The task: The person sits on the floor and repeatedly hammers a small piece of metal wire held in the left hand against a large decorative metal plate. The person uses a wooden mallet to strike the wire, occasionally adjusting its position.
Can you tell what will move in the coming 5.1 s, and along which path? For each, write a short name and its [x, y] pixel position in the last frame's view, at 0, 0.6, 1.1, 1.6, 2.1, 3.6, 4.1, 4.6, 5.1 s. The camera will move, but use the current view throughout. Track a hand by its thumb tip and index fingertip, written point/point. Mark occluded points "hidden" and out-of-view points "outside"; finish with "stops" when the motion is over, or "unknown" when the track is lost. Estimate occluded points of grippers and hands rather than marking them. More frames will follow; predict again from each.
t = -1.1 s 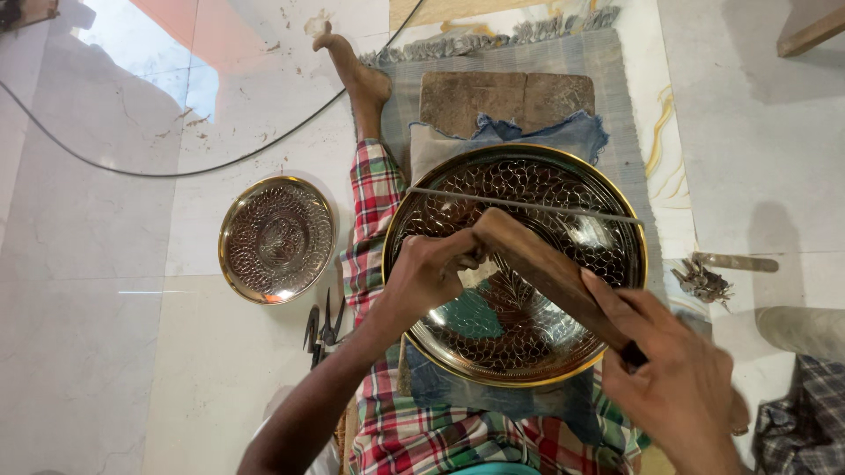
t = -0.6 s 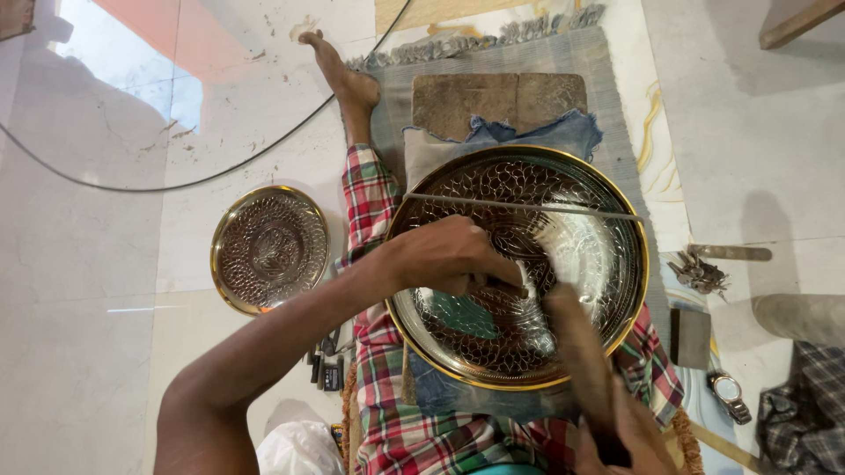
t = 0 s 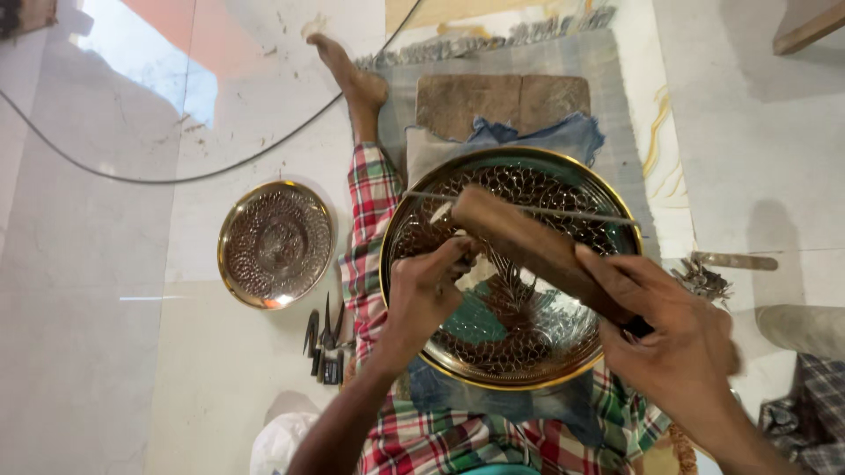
wooden mallet: [548, 257] [528, 255] [550, 230] [563, 333] [584, 249] [690, 298] [661, 340] [642, 331] [639, 330]
small metal chisel: [463, 257] [442, 245] [461, 259] [492, 277] [459, 257] [324, 302] [316, 360] [150, 307] [456, 220]
large engraved metal plate: [511, 267] [511, 267] [511, 267] [511, 267] [511, 267] [521, 267] [525, 279] [508, 274] [501, 278]
left hand: [448, 269]/[471, 238] [444, 253]/[448, 242] [443, 268]/[465, 240] [459, 272]/[505, 267] [446, 277]/[464, 252] [343, 303]/[331, 296] [331, 352]/[320, 338] [182, 340]/[150, 313] [466, 219]/[467, 202]
right hand: [605, 325]/[589, 253] [581, 319]/[553, 238] [597, 301]/[598, 221] [586, 410]/[596, 351] [607, 316]/[623, 238] [643, 321]/[659, 309] [608, 365]/[627, 356] [588, 354]/[603, 345] [595, 364]/[605, 345]

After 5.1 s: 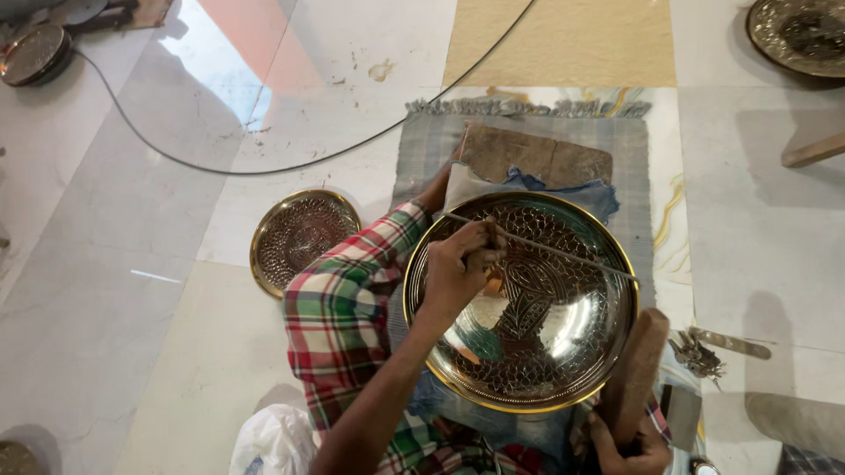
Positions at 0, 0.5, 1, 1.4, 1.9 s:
wooden mallet: [635, 380] [640, 308] [683, 315] [675, 341] [659, 350]
small metal chisel: [488, 244] [478, 249] [406, 276] [433, 219] [515, 254]
left hand: [496, 245]/[501, 230] [477, 255]/[483, 241] [413, 275]/[410, 265] [437, 221]/[444, 210] [499, 250]/[517, 237]
right hand: [590, 404]/[601, 389] [622, 355]/[647, 327] [633, 345]/[640, 346] [624, 364]/[636, 354] [630, 370]/[628, 360]

